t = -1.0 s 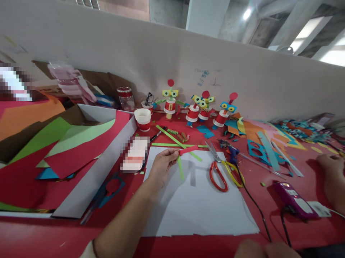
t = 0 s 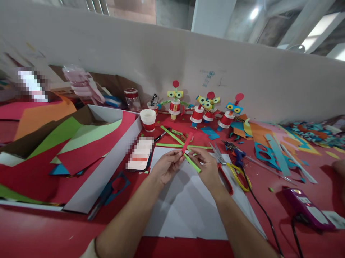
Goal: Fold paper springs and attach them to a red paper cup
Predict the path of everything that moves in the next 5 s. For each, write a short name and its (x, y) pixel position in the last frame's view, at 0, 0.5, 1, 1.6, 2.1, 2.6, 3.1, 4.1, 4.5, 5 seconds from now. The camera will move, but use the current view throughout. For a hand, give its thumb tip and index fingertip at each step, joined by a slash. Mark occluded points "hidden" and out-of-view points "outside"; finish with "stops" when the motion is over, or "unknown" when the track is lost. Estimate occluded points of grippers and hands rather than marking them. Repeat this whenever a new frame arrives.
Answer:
right hand: (189, 157)/(186, 150) (185, 155)/(184, 150) (186, 155)/(185, 154) (185, 157)/(184, 153) (185, 157)/(186, 156) (185, 155)/(186, 154) (187, 154)/(191, 152) (187, 153)/(186, 154) (185, 156)/(185, 155) (186, 157)/(188, 157)

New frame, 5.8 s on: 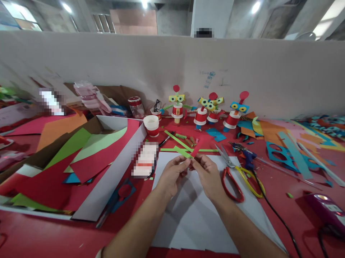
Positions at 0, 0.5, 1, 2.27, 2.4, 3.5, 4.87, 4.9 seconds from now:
left hand: (192, 159)/(188, 161) (191, 161)/(186, 160) (189, 163)/(187, 161) (189, 158)/(189, 158) (191, 159)/(191, 157) (188, 159)/(186, 153) (192, 163)/(192, 154) (192, 163)/(192, 155)
right hand: (190, 159)/(189, 158) (188, 161)/(187, 158) (195, 163)/(190, 158) (195, 164)/(187, 163) (196, 163)/(188, 163) (194, 163)/(185, 162) (193, 159)/(195, 160) (193, 159)/(196, 160)

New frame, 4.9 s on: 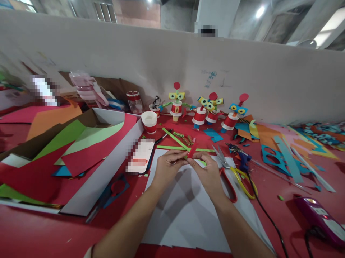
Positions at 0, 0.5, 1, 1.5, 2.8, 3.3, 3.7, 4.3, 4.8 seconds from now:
red and green folded paper strips: (190, 157) (189, 158) (188, 158) (189, 157) (184, 158) (185, 158) (181, 155) (188, 159) (188, 159)
left hand: (188, 162)/(189, 154) (187, 162)/(188, 153) (186, 161)/(180, 155) (187, 160)/(184, 150) (185, 156)/(185, 156) (187, 158)/(185, 158) (183, 155)/(181, 153) (190, 161)/(189, 153) (189, 160)/(188, 154)
right hand: (189, 158)/(192, 159) (188, 161)/(188, 156) (186, 161)/(186, 159) (189, 159)/(188, 160) (183, 163)/(184, 158) (193, 155)/(191, 159) (199, 152)/(201, 148) (191, 157)/(191, 156) (191, 156)/(190, 158)

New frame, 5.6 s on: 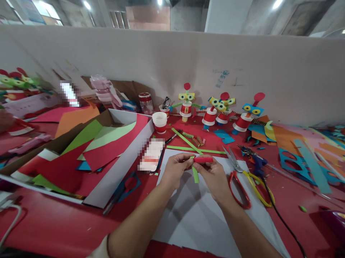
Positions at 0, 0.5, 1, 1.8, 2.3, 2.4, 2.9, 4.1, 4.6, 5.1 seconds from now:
red and green folded paper strips: (195, 161) (196, 159) (197, 157) (191, 157) (193, 160) (193, 160) (198, 157) (199, 160) (204, 159) (199, 160)
left hand: (198, 159)/(196, 156) (197, 159)/(196, 154) (196, 159)/(195, 154) (193, 156)/(189, 154) (195, 159)/(191, 156) (196, 158)/(192, 156) (197, 160)/(196, 153) (192, 163)/(196, 153) (203, 166)/(200, 153) (197, 160)/(197, 153)
right hand: (194, 162)/(195, 160) (196, 160)/(196, 159) (198, 159)/(198, 159) (207, 161)/(208, 151) (196, 163)/(190, 162) (197, 162)/(191, 162) (198, 159)/(199, 160) (198, 162)/(194, 160) (201, 161)/(200, 156) (197, 162)/(196, 156)

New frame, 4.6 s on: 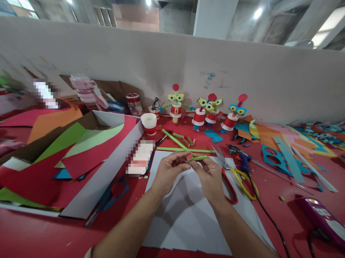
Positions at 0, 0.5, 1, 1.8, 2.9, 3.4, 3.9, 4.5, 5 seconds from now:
red and green folded paper strips: (192, 159) (188, 160) (188, 159) (188, 158) (184, 162) stops
left hand: (191, 165)/(189, 152) (186, 160)/(186, 153) (187, 162)/(187, 153) (187, 159)/(186, 154) (187, 159)/(186, 161) (186, 158)/(184, 159) (184, 159)/(181, 157) (184, 160)/(181, 159) (184, 158)/(183, 154)
right hand: (190, 161)/(188, 156) (186, 162)/(185, 156) (187, 161)/(185, 158) (189, 159)/(186, 157) (184, 163)/(181, 158) (190, 157)/(189, 160) (209, 151)/(197, 157) (190, 165)/(181, 164) (189, 165)/(181, 164)

